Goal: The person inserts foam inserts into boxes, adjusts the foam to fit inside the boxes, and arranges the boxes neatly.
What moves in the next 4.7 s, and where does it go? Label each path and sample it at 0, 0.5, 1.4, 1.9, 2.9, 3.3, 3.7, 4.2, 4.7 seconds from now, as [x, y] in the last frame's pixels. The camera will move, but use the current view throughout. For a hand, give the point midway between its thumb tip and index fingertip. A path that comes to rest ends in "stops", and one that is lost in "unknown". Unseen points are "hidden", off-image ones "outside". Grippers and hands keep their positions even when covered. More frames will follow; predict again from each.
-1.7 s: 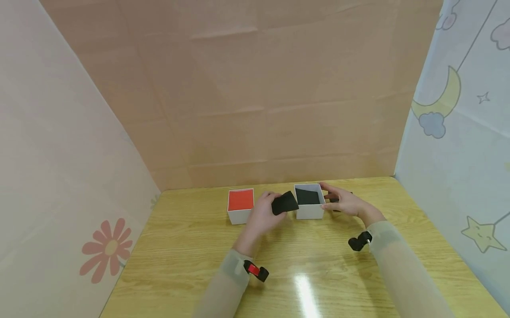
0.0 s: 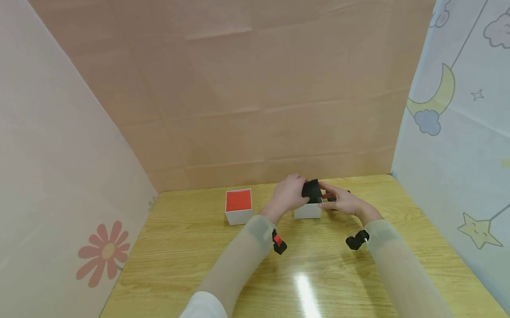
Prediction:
left hand: [313, 192] [313, 195] [311, 193] [313, 191] [313, 193] [317, 194] [314, 193] [303, 193] [301, 194]

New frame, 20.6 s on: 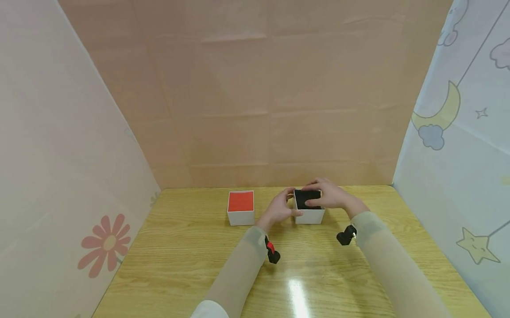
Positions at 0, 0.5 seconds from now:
right hand: [309, 198] [318, 193]

